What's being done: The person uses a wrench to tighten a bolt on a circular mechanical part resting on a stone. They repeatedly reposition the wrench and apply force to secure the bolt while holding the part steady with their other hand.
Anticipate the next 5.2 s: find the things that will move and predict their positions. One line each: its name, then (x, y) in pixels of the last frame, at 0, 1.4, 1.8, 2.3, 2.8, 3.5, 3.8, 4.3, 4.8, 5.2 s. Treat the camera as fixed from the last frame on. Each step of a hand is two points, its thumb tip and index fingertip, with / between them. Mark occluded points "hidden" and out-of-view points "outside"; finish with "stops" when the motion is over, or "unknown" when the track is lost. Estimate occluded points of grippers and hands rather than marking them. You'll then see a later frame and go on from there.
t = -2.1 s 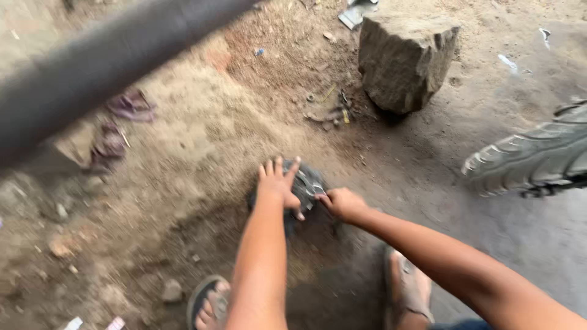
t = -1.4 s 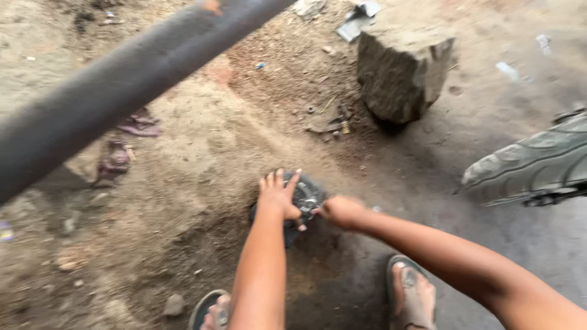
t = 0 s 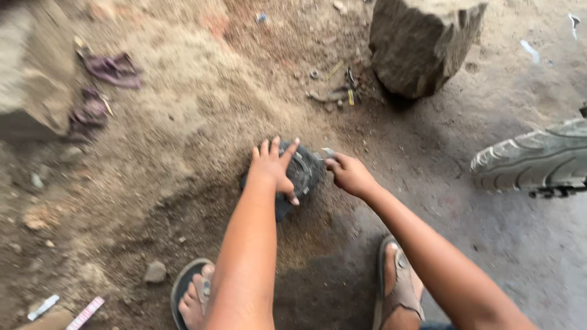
silver open-ended wrench: (345, 170) (338, 178) (337, 183) (341, 171) (337, 188) (348, 177) (354, 182) (371, 187) stops
left hand: (293, 203)/(295, 139) (290, 202)/(292, 136) (292, 202)/(292, 138) (291, 206)/(293, 142) (299, 204)/(298, 143) (292, 193)/(299, 136) (292, 188)/(298, 132) (297, 204)/(297, 139) stops
right hand: (327, 161)/(328, 167) (311, 177)/(315, 177) (310, 179)/(315, 181) (316, 163)/(319, 165) (317, 185)/(321, 186) (315, 174)/(326, 176) (332, 180)/(328, 173) (338, 177)/(339, 164) (314, 186)/(310, 178) (317, 187)/(313, 180)

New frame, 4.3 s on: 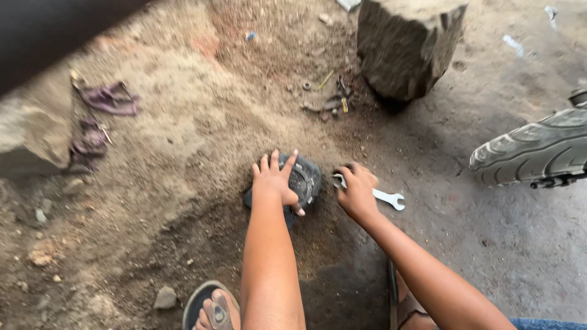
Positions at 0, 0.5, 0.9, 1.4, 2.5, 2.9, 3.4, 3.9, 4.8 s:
right hand: (338, 184)/(337, 172) (314, 195)/(310, 187) (318, 196)/(313, 189) (311, 188)/(323, 171) (313, 190)/(325, 175) (321, 189)/(324, 176) (313, 192)/(325, 179) (317, 184)/(319, 180) (315, 194)/(314, 190)

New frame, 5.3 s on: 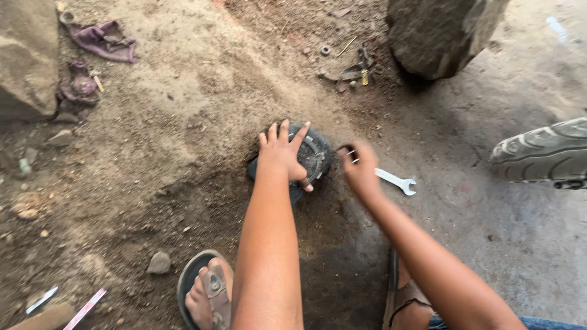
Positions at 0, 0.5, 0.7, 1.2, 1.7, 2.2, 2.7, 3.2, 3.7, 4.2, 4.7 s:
silver open-ended wrench: (381, 173) (376, 172) (376, 149) (346, 135) (351, 140) (351, 152) (345, 137) (348, 133) (347, 133) (346, 143) (344, 134)
left hand: (308, 190)/(305, 121) (305, 190)/(304, 121) (306, 188)/(304, 120) (305, 189)/(302, 119) (306, 184)/(293, 119) (304, 182)/(294, 119) (304, 184)/(294, 119) (302, 183)/(289, 117) stops
right hand: (340, 151)/(342, 148) (378, 179)/(381, 167) (372, 158)/(377, 156) (346, 134)/(335, 132) (344, 138)/(338, 143) (342, 136)/(341, 141) (352, 108)/(346, 129) (330, 133)/(338, 132) (333, 134)/(337, 134) (332, 143)/(344, 149) (335, 136)/(340, 140)

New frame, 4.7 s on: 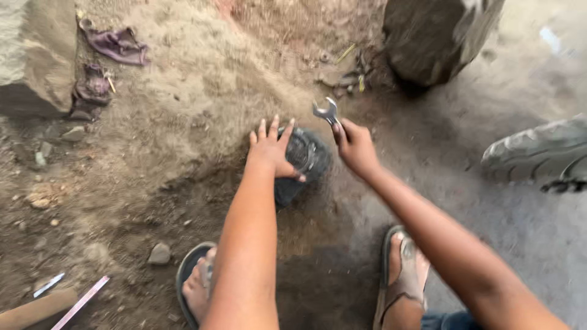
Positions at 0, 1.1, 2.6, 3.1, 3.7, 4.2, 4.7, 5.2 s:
silver open-ended wrench: (342, 136) (343, 140) (338, 144) (351, 142) (345, 166) (342, 140) (346, 169) (354, 155)
left hand: (301, 182)/(291, 118) (309, 186)/(285, 125) (305, 180)/(290, 123) (307, 176)/(293, 118) (291, 173)/(298, 119) stops
right hand: (335, 138)/(339, 143) (336, 135)/(333, 140) (335, 141)/(338, 140) (337, 138)/(339, 141) (330, 152)/(333, 158) (329, 130)/(330, 138) (330, 150)/(335, 158) (337, 143)/(342, 150)

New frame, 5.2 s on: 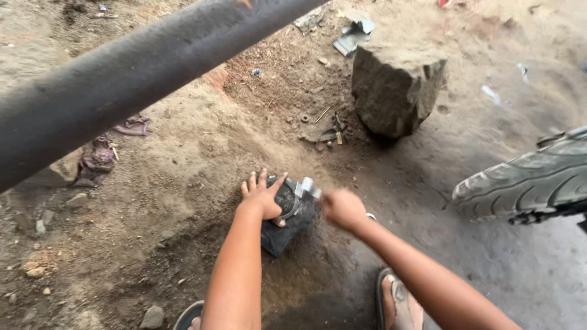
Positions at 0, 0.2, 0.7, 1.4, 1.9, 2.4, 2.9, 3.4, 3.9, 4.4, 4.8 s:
silver open-ended wrench: (336, 202) (327, 213) (328, 200) (325, 191) (324, 210) (322, 196) (329, 199) (323, 216) (335, 192) (345, 173) (332, 200)
right hand: (319, 192)/(324, 198) (312, 200)/(320, 208) (306, 196)/(313, 200) (314, 192)/(320, 201) (309, 211)/(320, 212) (314, 196)/(314, 198) (316, 193)/(319, 197) (312, 207)/(319, 209) (315, 206)/(317, 207) (329, 172)/(332, 178) (315, 198)/(323, 208)

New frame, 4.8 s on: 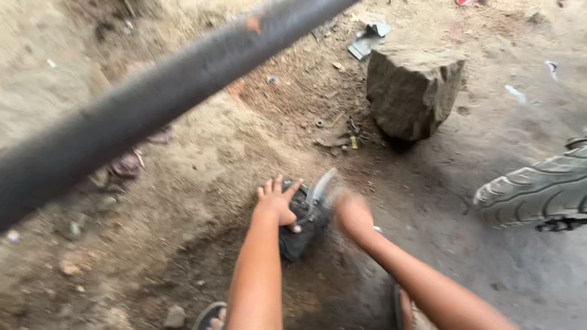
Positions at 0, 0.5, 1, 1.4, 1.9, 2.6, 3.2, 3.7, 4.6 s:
silver open-ended wrench: (345, 204) (348, 214) (347, 200) (350, 185) (336, 216) (338, 222) (336, 213) (339, 175) (349, 193)
left hand: (296, 231)/(299, 179) (299, 232)/(298, 177) (307, 229)/(290, 178) (302, 234)/(289, 178) (300, 232)/(287, 174) (303, 228)/(288, 173) (307, 225)/(290, 170) (306, 231)/(288, 176) (307, 231)/(289, 176)
right hand: (328, 202)/(336, 211) (332, 214)/(339, 220) (336, 196)/(340, 205) (341, 182)/(342, 191) (325, 216)/(333, 218) (322, 215)/(332, 220) (321, 208)/(330, 212) (323, 172)/(333, 184) (341, 182)/(339, 189)

